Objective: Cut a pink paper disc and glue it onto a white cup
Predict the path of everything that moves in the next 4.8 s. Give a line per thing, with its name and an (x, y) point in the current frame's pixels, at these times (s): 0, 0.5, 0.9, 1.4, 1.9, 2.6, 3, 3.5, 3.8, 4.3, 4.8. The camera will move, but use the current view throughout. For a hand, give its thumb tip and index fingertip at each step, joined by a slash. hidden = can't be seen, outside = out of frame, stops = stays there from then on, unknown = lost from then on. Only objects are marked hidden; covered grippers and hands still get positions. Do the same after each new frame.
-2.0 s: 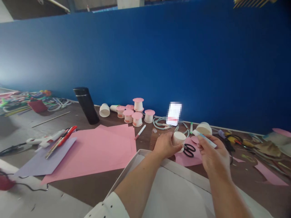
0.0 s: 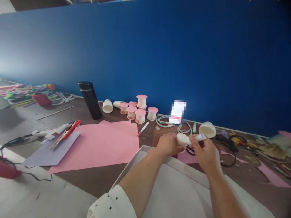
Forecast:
white glue tube: (198, 139) (196, 137) (198, 137) (202, 136) (201, 138) (198, 136) (199, 137) (197, 138) (198, 138) (202, 138) (193, 136)
right hand: (190, 136)/(190, 138) (188, 136)/(191, 133) (191, 135)/(195, 130) (196, 133)/(201, 129) (196, 135)/(203, 129) (193, 135)/(194, 129) (195, 135)/(197, 128) (192, 134)/(193, 133) (194, 135)/(195, 132) (196, 134)/(197, 132) (188, 135)/(188, 133)

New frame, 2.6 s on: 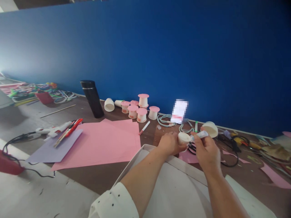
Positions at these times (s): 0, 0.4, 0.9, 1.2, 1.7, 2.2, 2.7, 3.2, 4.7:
white glue tube: (200, 136) (201, 136) (199, 137) (200, 137) (204, 137) (195, 135) (198, 136) hidden (188, 132)
right hand: (195, 135)/(196, 129) (197, 134)/(200, 127) (194, 134)/(195, 133) (196, 134)/(197, 132) (199, 134)/(199, 131) (190, 135)/(190, 133) (192, 135)/(192, 133) unknown

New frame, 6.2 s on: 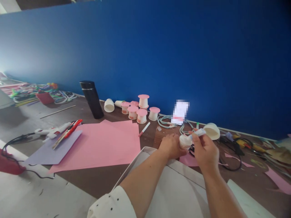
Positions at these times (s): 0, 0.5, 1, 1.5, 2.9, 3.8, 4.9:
white glue tube: (197, 134) (200, 134) (195, 134) (190, 133) (188, 135) stops
right hand: (194, 134)/(192, 130) (197, 133)/(197, 128) (194, 134)/(194, 129) (188, 135)/(187, 130) (186, 136)/(186, 131) stops

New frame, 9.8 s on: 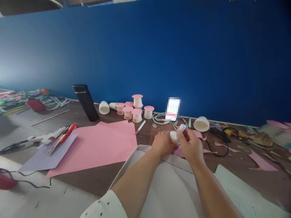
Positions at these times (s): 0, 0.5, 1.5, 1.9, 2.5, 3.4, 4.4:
right hand: (178, 130)/(178, 129) (183, 129)/(184, 128) (180, 130)/(183, 126) (177, 131)/(178, 128) (175, 131)/(179, 128) (175, 129)/(179, 127) (181, 127)/(182, 124)

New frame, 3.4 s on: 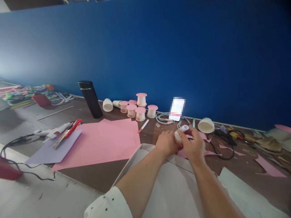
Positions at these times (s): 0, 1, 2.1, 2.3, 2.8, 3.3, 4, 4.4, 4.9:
right hand: (180, 130)/(183, 127) (185, 128)/(186, 125) (182, 132)/(182, 130) (184, 132)/(184, 130) (184, 132)/(185, 131) (184, 132)/(183, 130) (183, 130)/(182, 126) (186, 128)/(186, 125) (181, 130)/(180, 129)

